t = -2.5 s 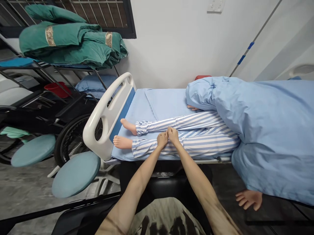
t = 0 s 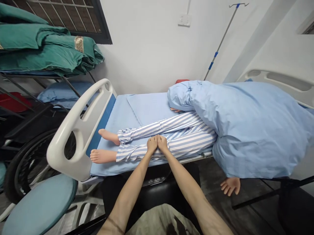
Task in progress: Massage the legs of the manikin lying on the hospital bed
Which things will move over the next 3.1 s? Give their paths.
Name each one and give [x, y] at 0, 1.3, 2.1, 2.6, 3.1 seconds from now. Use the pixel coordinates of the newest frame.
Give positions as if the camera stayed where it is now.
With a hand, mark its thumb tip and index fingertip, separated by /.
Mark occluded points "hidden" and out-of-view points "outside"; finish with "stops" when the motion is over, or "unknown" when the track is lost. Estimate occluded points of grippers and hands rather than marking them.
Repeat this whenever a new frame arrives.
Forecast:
left hand: [156, 136]/[159, 140] [154, 138]/[153, 144] [158, 138]/[160, 143] [159, 134]/[160, 139] unknown

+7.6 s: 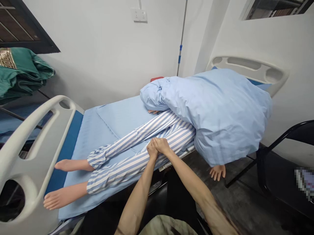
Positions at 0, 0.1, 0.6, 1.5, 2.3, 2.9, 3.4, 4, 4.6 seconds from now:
left hand: [152, 140]/[156, 145] [151, 140]/[155, 146] [156, 138]/[159, 143] [157, 138]/[160, 141] [157, 136]/[162, 139] [159, 137]/[163, 140] [162, 134]/[166, 138] [164, 131]/[167, 137] [166, 133]/[170, 137]
right hand: [153, 140]/[155, 143] [155, 139]/[156, 143] [159, 136]/[158, 142] [159, 135]/[160, 141] [161, 133]/[161, 140] [162, 133]/[163, 139] [165, 130]/[164, 137] [167, 130]/[168, 136] [168, 130]/[169, 136]

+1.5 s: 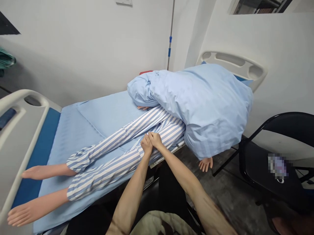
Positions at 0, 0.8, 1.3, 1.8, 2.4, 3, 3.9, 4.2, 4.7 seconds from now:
left hand: [147, 136]/[150, 140] [147, 134]/[152, 138] [149, 135]/[154, 138] [151, 132]/[156, 136] [154, 129]/[157, 135] [156, 130]/[160, 135] [161, 131]/[165, 134] [163, 129]/[166, 133] unknown
right hand: [149, 134]/[150, 140] [151, 131]/[151, 138] [152, 131]/[153, 137] [155, 128]/[154, 135] [157, 127]/[158, 133] [158, 127]/[159, 133] [162, 127]/[164, 132] stops

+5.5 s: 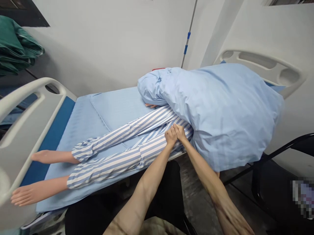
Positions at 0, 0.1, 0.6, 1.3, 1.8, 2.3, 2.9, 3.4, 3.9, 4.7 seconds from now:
right hand: [175, 125]/[176, 131] [174, 126]/[175, 131] [179, 125]/[178, 131] [179, 126]/[179, 130] [179, 127]/[180, 129] [163, 135]/[164, 138] [90, 166]/[95, 169] [82, 165]/[87, 170] [89, 162]/[90, 168] [86, 163]/[88, 168]

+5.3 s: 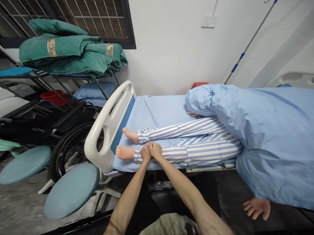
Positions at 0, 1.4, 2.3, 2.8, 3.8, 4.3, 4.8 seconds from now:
left hand: [149, 144]/[150, 146] [157, 140]/[157, 146] [160, 138]/[160, 145] [160, 140]/[161, 146] [163, 140]/[164, 145] [162, 141]/[164, 145] [164, 138]/[165, 143]
right hand: [149, 143]/[150, 147] [159, 140]/[156, 146] [163, 140]/[160, 146] [162, 140]/[160, 146] [165, 139]/[162, 145] [163, 140]/[162, 145] [167, 138]/[165, 144]

